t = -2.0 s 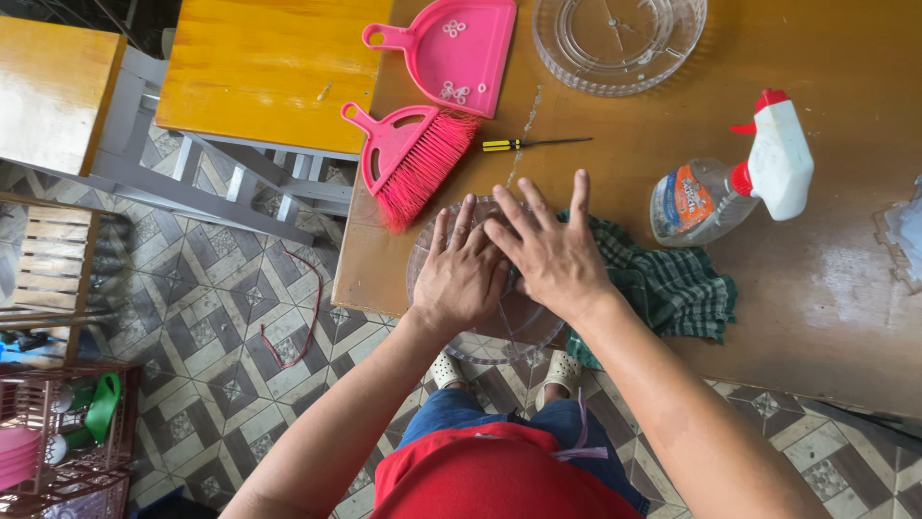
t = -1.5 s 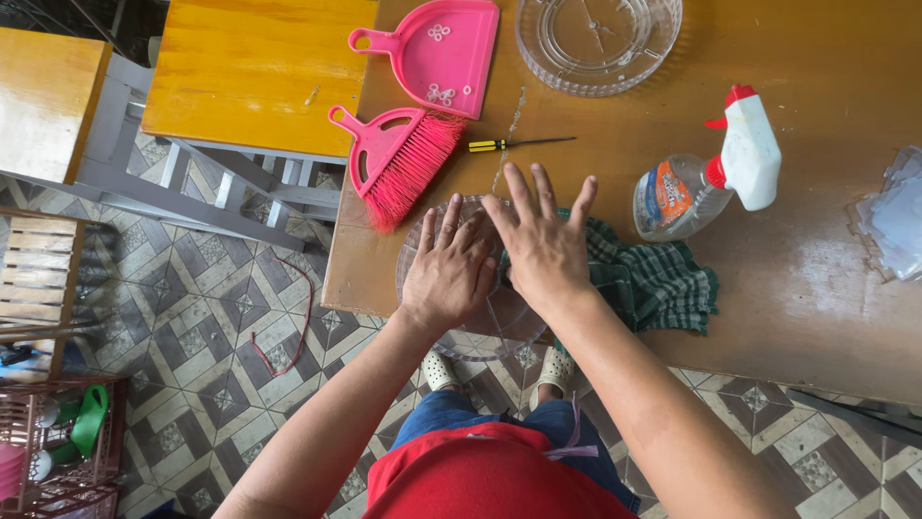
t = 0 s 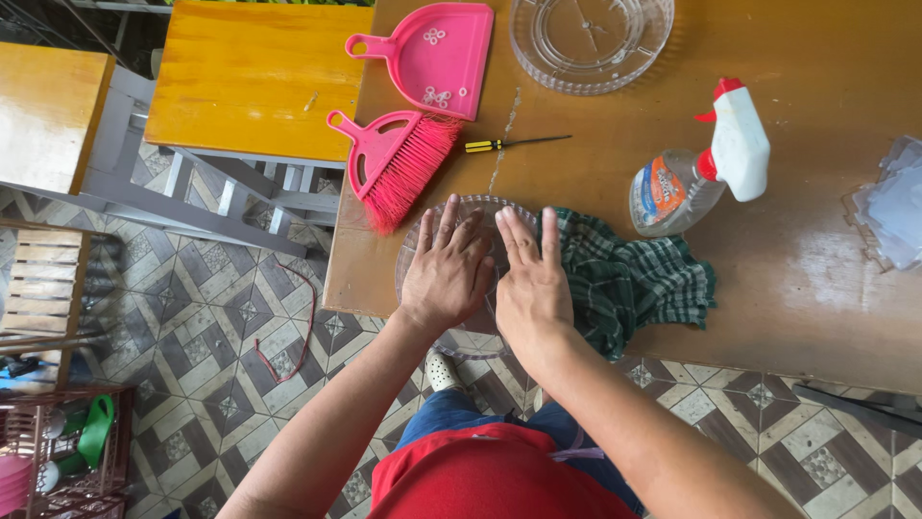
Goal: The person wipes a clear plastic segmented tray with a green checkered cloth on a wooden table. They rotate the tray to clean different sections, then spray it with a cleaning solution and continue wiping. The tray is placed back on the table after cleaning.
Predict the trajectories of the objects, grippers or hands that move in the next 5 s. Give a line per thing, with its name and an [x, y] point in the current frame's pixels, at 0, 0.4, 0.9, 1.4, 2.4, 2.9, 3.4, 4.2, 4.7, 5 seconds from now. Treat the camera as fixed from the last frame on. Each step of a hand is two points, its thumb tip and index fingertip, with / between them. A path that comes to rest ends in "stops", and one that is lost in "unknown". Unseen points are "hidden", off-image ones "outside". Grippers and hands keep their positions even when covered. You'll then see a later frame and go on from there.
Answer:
clear round segmented plastic tray: [475, 277] [468, 276] [473, 273] [467, 272] [472, 279] [475, 276] [474, 278] [479, 275] [500, 276] [502, 280]
green checkered cloth: [622, 281] [618, 276] [627, 273] [624, 278] [640, 275] [648, 274] [643, 283] [648, 279] [653, 274] [660, 279]
left hand: [485, 263]/[482, 237] [483, 260]/[482, 227] [479, 259]/[478, 226] [478, 254]/[477, 222] [484, 263]/[482, 227] [487, 262]/[486, 226] [485, 263]/[486, 226] [510, 281]/[436, 205] [506, 297]/[525, 196] [506, 308]/[543, 209]
right hand: [512, 287]/[531, 266] [516, 287]/[513, 280] [537, 285]/[526, 257] [532, 300]/[534, 258] [577, 312]/[544, 296] [566, 293]/[545, 261] [562, 319]/[546, 294] [603, 270]/[602, 256] [616, 267]/[612, 253] [603, 273]/[603, 253]

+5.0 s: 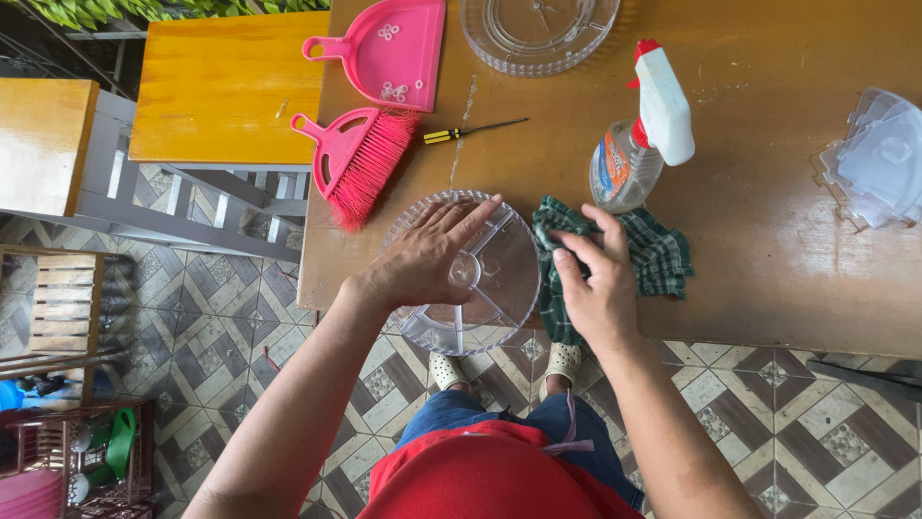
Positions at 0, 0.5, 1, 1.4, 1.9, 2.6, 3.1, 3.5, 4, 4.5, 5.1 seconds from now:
green checkered cloth: [617, 257] [610, 253] [607, 251] [611, 251] [602, 249] [608, 258] [606, 269] [605, 264] [609, 274] [602, 278] [600, 277]
left hand: [469, 298]/[495, 197] [470, 237]/[464, 192] [469, 234]/[465, 189] [464, 234]/[461, 187] [465, 231]/[460, 188] [466, 229]/[460, 184] [459, 230]/[457, 187] stops
right hand: [560, 255]/[559, 236] [509, 266]/[501, 247] [501, 290]/[497, 272] [511, 296]/[485, 278] [482, 293]/[504, 239] [518, 307]/[515, 266] [510, 306]/[522, 265] [516, 306]/[522, 270] [501, 288]/[487, 254] [487, 253]/[488, 227] [484, 259]/[461, 197]

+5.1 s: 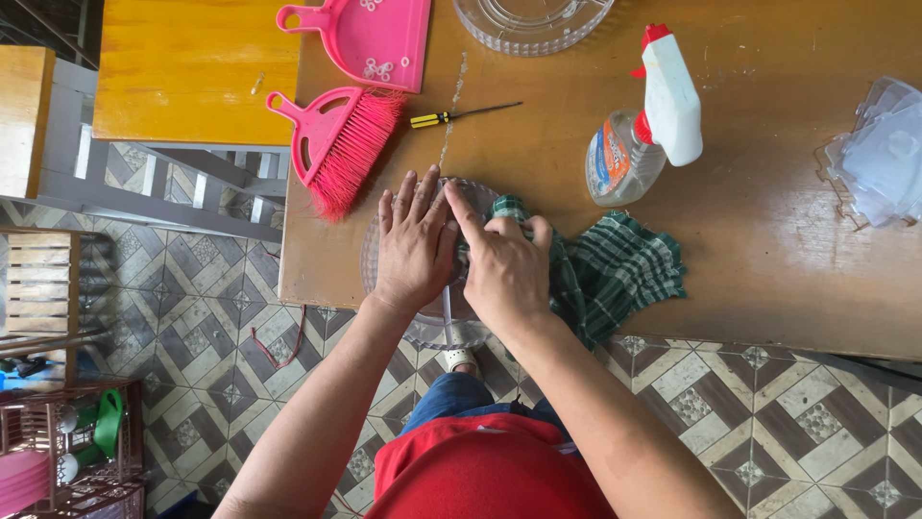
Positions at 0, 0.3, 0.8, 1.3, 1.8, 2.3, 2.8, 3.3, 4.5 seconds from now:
right hand: [474, 254]/[450, 190] [479, 256]/[456, 194] [476, 255]/[484, 238] [474, 264]/[475, 254] [471, 257]/[472, 254] [472, 272]/[474, 267] [483, 289]/[476, 276] [483, 287]/[480, 280] [491, 286]/[480, 257]

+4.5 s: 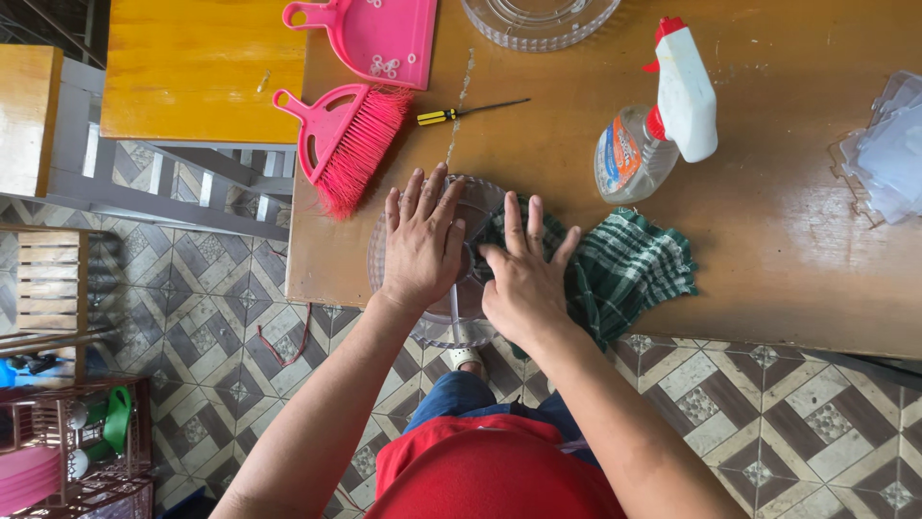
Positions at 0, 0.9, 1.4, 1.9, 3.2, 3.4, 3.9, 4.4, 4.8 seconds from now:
green checkered cloth: [602, 272] [600, 275] [598, 271] [594, 273] [597, 265] [598, 260] [599, 225] [627, 215] [621, 234]
left hand: [458, 224]/[456, 179] [457, 225]/[456, 182] [455, 225]/[456, 180] [455, 225]/[455, 179] [455, 223]/[454, 178] [453, 226]/[452, 182] [452, 229]/[453, 183] [460, 251]/[427, 189] [466, 291]/[446, 194]
right hand: [500, 286]/[489, 257] [482, 299]/[490, 275] [483, 290]/[478, 254] [475, 320]/[485, 275] [536, 322]/[506, 301] [551, 296]/[526, 292] [543, 260]/[535, 262] [690, 232]/[684, 221] [569, 217]/[578, 216]

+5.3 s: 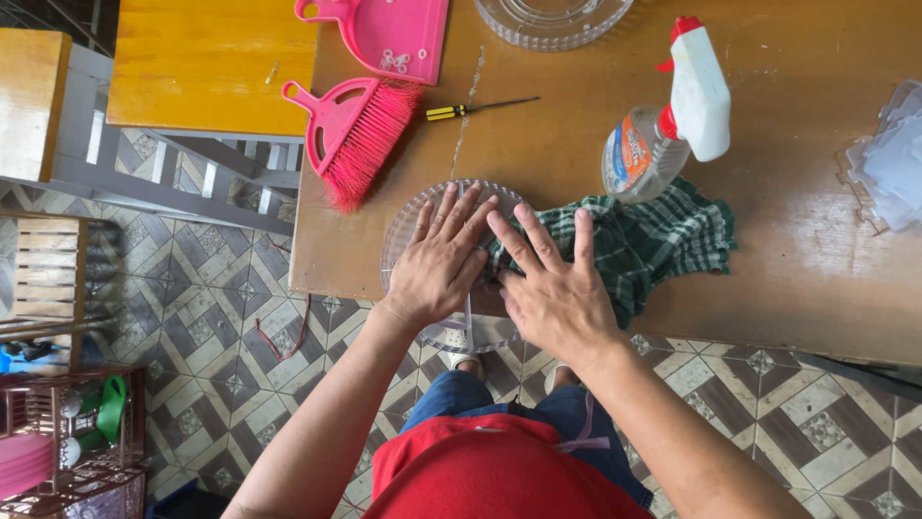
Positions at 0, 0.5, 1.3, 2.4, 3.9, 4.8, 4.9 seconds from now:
green checkered cloth: [628, 245] [627, 246] [621, 251] [644, 245] [655, 240] [643, 239] [643, 242]
left hand: [483, 257]/[490, 198] [485, 254]/[486, 196] [485, 256]/[477, 193] [498, 268]/[472, 194] [496, 278]/[482, 201] stops
right hand: [502, 292]/[514, 284] [502, 283]/[512, 276] [507, 294]/[510, 277] [545, 235]/[544, 222] [543, 264]/[539, 246] [524, 260]/[539, 240] [526, 257]/[535, 238]

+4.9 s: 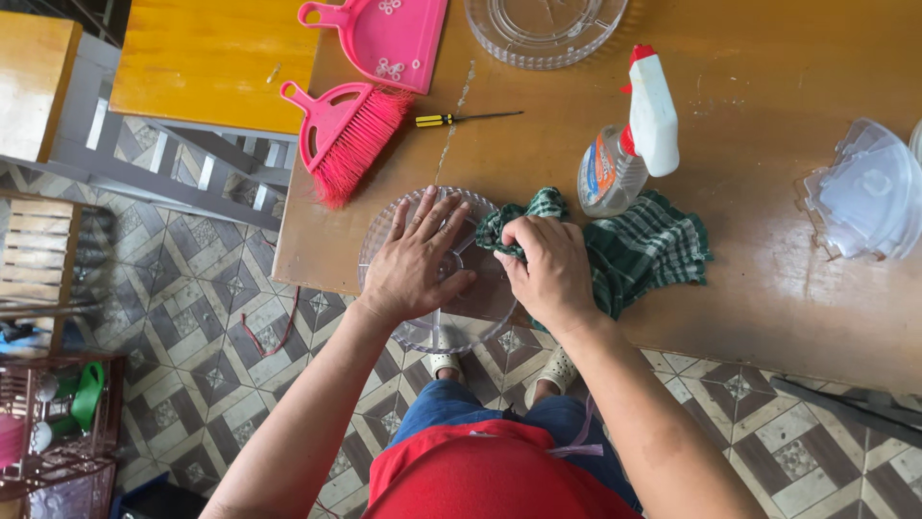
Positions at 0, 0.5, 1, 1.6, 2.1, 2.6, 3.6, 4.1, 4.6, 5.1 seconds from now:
left hand: [474, 278]/[462, 202] [474, 277]/[461, 201] [478, 271]/[465, 196] [478, 274]/[465, 198] [477, 272]/[462, 199] [477, 277]/[466, 200] [471, 295]/[483, 218] [471, 297]/[486, 225] [466, 289]/[482, 214] [465, 290]/[480, 218]
right hand: [503, 259]/[513, 241] [489, 250]/[504, 252] [494, 282]/[509, 244] [493, 282]/[512, 239] [501, 299]/[516, 260] [515, 303]/[518, 266] [528, 294]/[513, 268] [505, 314]/[509, 297] [484, 298]/[484, 254] [487, 275]/[502, 257]

